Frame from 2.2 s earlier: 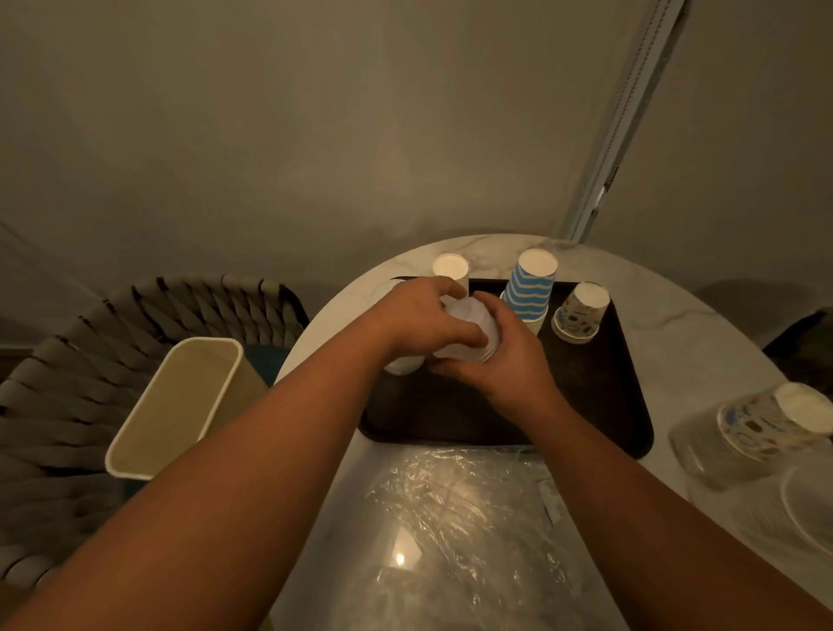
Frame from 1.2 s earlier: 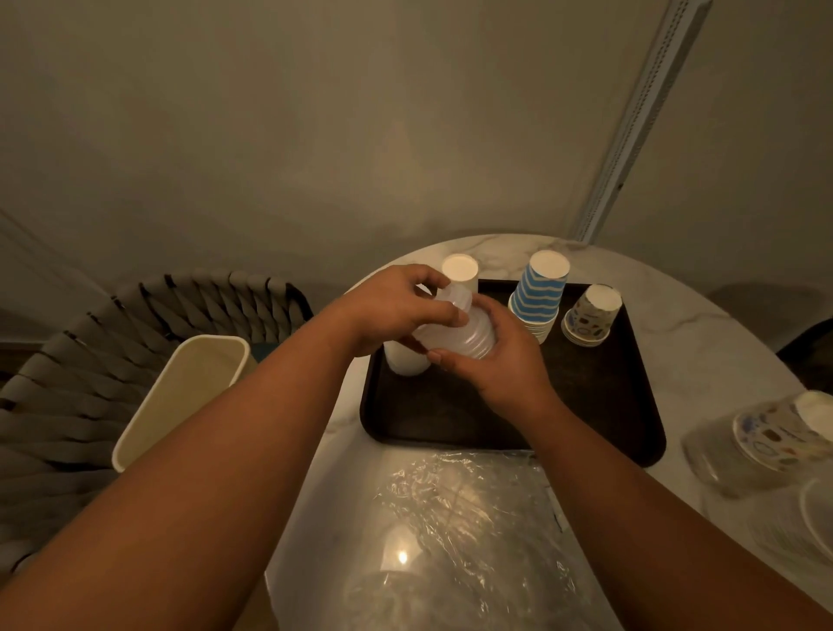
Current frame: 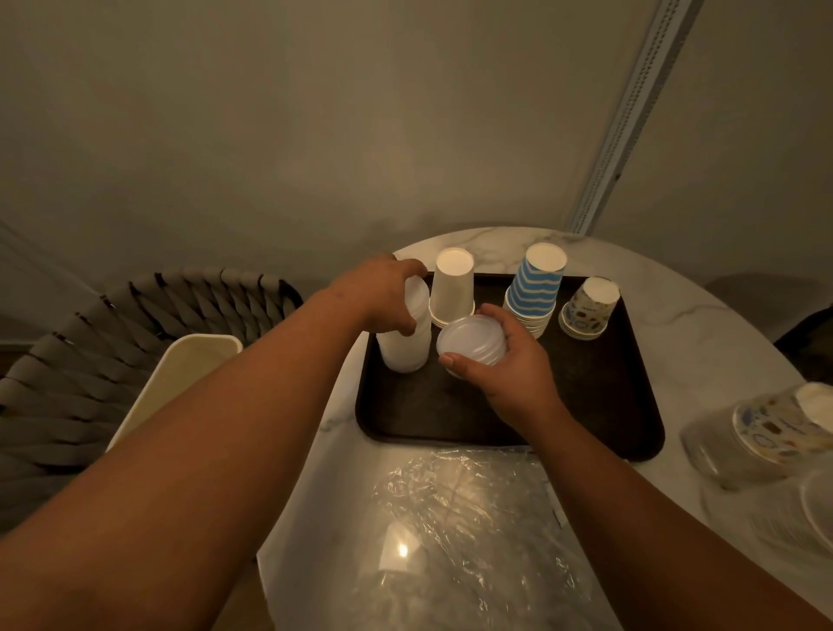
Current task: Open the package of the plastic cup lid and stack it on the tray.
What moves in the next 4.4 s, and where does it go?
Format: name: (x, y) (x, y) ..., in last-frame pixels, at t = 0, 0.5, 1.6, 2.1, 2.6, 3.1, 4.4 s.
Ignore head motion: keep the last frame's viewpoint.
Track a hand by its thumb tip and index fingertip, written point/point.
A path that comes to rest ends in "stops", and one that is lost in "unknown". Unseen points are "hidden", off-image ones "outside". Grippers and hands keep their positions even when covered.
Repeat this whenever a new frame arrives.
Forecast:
stack of translucent plastic lids: (471, 342) (472, 344) (442, 360) (499, 323) (512, 334) (476, 350) (469, 330)
left hand: (417, 329)/(426, 264) (423, 332)/(427, 261) (422, 345)/(416, 254) (517, 335)/(488, 294) (522, 330)/(511, 324) (485, 319)/(471, 327) (419, 301)/(421, 245)
right hand: (442, 355)/(483, 302) (443, 359)/(481, 307) (415, 376)/(448, 315) (457, 362)/(522, 263) (490, 371)/(522, 294) (463, 363)/(475, 311) (460, 333)/(468, 296)

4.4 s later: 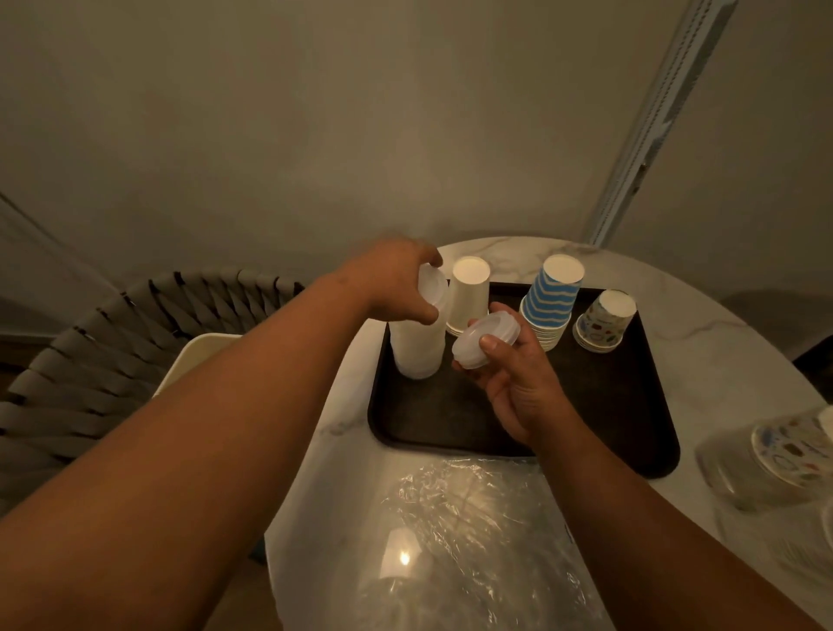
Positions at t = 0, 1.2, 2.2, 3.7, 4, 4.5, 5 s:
stack of translucent plastic lids: (485, 340) (491, 337) (492, 321) (481, 253) (448, 229) (423, 279) (427, 284)
translucent plastic lid: hidden hidden (450, 259) hidden (413, 290) hidden hidden
left hand: (436, 309)/(440, 253) (466, 341)/(496, 258) (459, 298)/(468, 231) (491, 297)/(507, 213) (462, 276)/(474, 192) (428, 325)/(435, 247) (438, 309)/(442, 250)
right hand: (478, 342)/(486, 305) (498, 334)/(483, 306) (519, 304)/(475, 298) (501, 226)/(461, 229) (497, 212)/(458, 223) (406, 334)/(449, 274) (405, 331)/(431, 279)

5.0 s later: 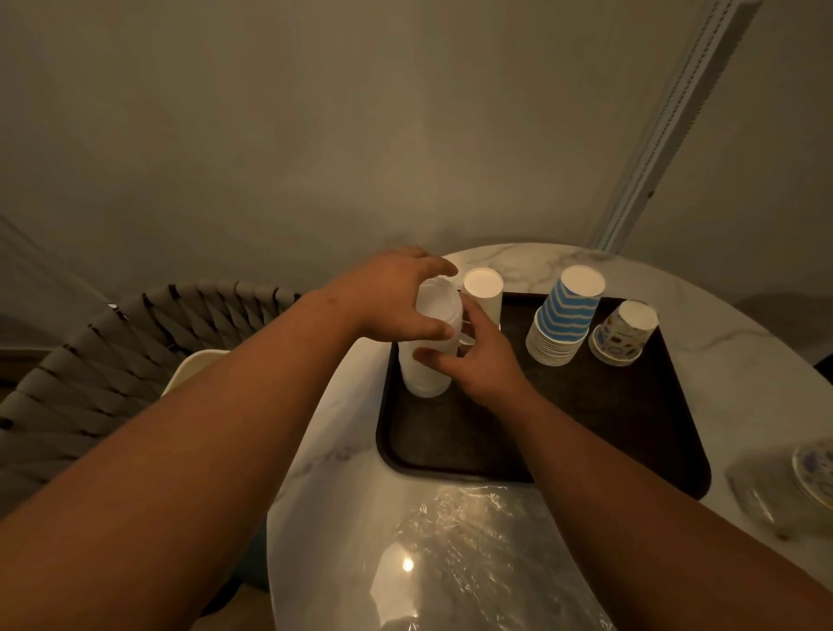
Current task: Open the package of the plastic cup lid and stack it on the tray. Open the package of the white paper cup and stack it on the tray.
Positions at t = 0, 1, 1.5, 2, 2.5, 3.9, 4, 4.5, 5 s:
tall stack of white paper cups: outside outside outside outside (724, 565) (740, 603) (736, 602) (738, 588) (725, 578)
clear plastic cup sleeve with yellow label: outside outside outside outside (729, 542) (786, 584) (783, 579) (791, 568) outside
left hand: (452, 329)/(455, 263) (696, 390)/(662, 329) outside/(826, 522) outside (747, 533)/(745, 555) (831, 593)/(823, 556) outside/(823, 558) outside outside
right hand: (416, 351)/(442, 294) (561, 397)/(578, 367) outside outside (814, 567)/(745, 544) outside outside outside outside

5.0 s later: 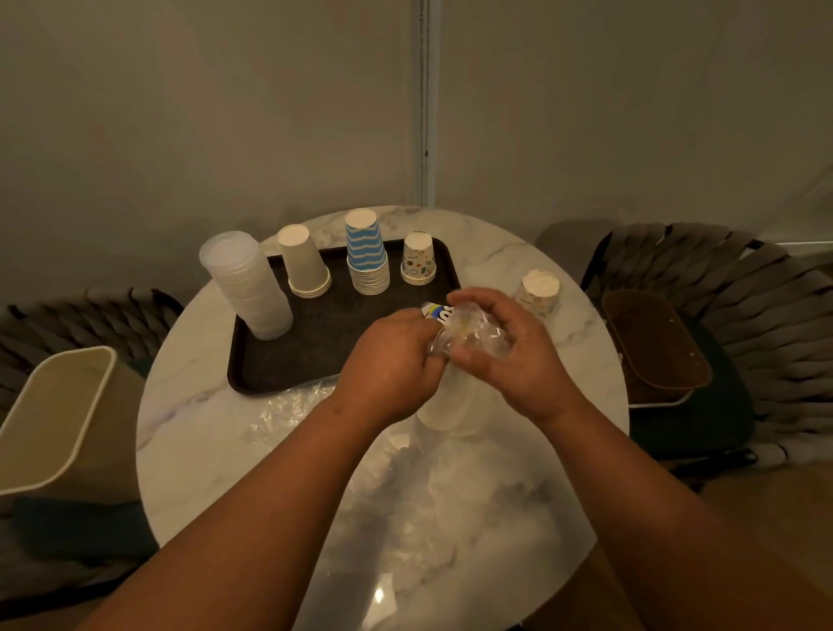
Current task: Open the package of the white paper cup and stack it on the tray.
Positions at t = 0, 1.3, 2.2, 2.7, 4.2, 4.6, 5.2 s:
clear plastic cup sleeve with yellow label: (466, 333) (366, 180) (171, 372) (187, 421) (199, 455) (200, 459) (181, 429)
left hand: (448, 338)/(445, 342) (350, 101)/(342, 121) (167, 368)/(180, 372) (169, 377)/(173, 381) (205, 398)/(207, 368) (186, 397)/(178, 373) (378, 372)/(367, 341)
right hand: (446, 340)/(453, 295) (372, 249)/(370, 198) (156, 426)/(145, 437) (171, 494)/(196, 464) (197, 468)/(193, 432) (211, 437)/(206, 400) (377, 435)/(399, 443)

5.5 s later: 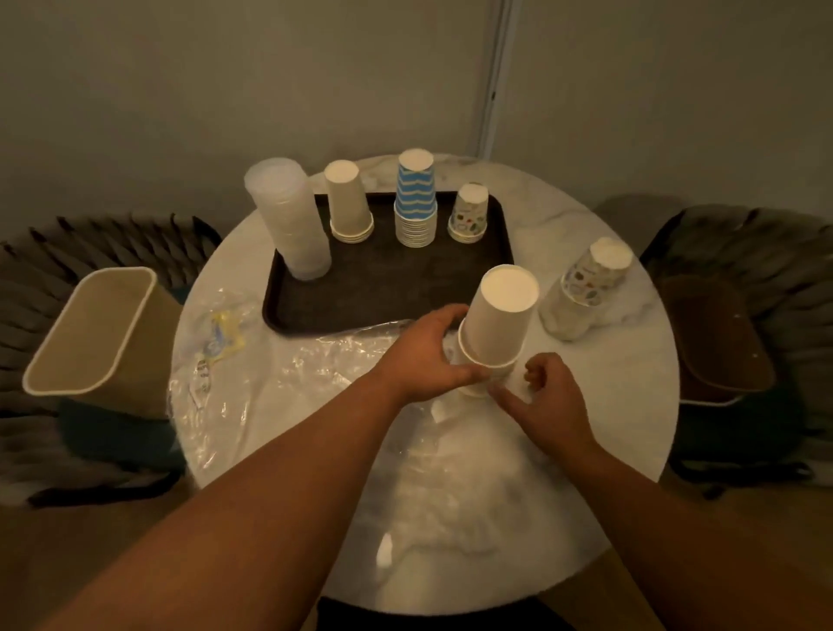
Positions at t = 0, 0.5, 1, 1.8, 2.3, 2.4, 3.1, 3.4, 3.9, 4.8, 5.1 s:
tall stack of white paper cups: (492, 338) (487, 331) (484, 307) (491, 268) (438, 250) (431, 244) (425, 250) (422, 248) (427, 244) (420, 240) (403, 216)
few nested white paper cups: hidden hidden hidden hidden hidden hidden hidden hidden hidden (380, 143) (337, 63)
left hand: (491, 370)/(473, 309) (514, 360)/(478, 305) (512, 332)/(478, 275) (516, 278)/(467, 227) (468, 228)/(406, 196) (457, 221)/(393, 192) (433, 209)/(383, 171) (442, 227)/(394, 178) (435, 212)/(381, 173) (405, 158)/(353, 108) (335, 36)/(301, 17)
right hand: (488, 391)/(519, 376) (457, 372)/(495, 322) (462, 343)/(496, 291) (477, 303)/(503, 249) (414, 271)/(443, 226) (406, 267)/(436, 222) (403, 268)/(425, 244) (396, 256)/(430, 218) (397, 248)/(432, 215) (390, 241)/(423, 207) (374, 212)/(408, 179)

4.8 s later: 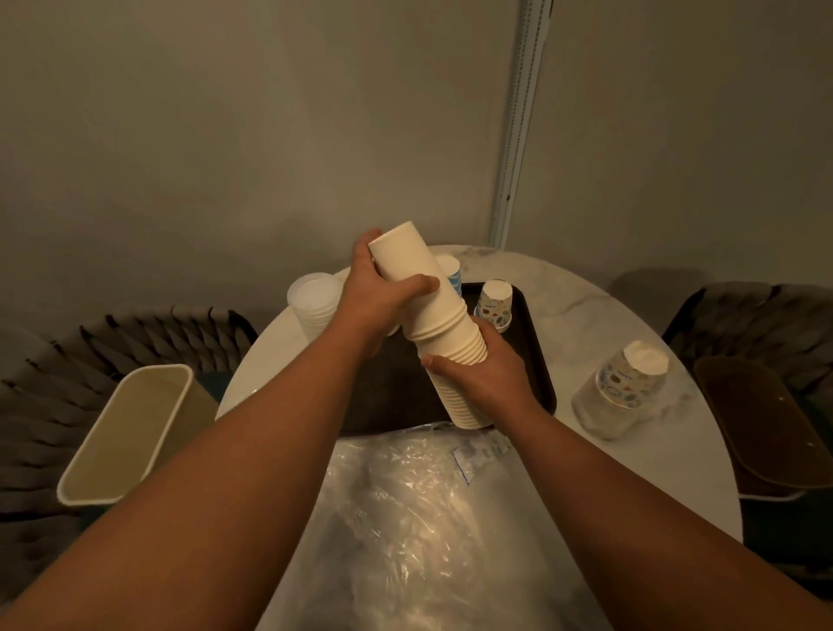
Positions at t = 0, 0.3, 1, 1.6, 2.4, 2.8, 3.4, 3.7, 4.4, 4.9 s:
tall stack of white paper cups: (452, 351) (432, 325) (428, 313) (439, 318) (431, 301) (424, 301) (417, 318) (420, 326) (427, 339) (436, 348)
few nested white paper cups: (416, 277) (377, 209) (368, 248) (375, 294) (368, 276) (368, 276) (368, 276) (368, 276) (368, 276) hidden
left hand: (437, 282)/(387, 236) (372, 182)/(342, 167) (382, 245)/(358, 211) (374, 277)/(367, 255) (458, 315)/(422, 263) (450, 308)/(407, 261) (438, 314)/(383, 285) (451, 343)/(397, 300) (456, 351)/(409, 308) (424, 256)/(365, 233)
right hand: (424, 358)/(455, 324) (407, 328)/(439, 295) (406, 326)/(437, 295) (415, 329)/(450, 301) (409, 330)/(435, 289) (406, 333)/(427, 287) (402, 353)/(423, 311) (404, 356)/(421, 316) (412, 363)/(434, 327) (409, 370)/(441, 332)

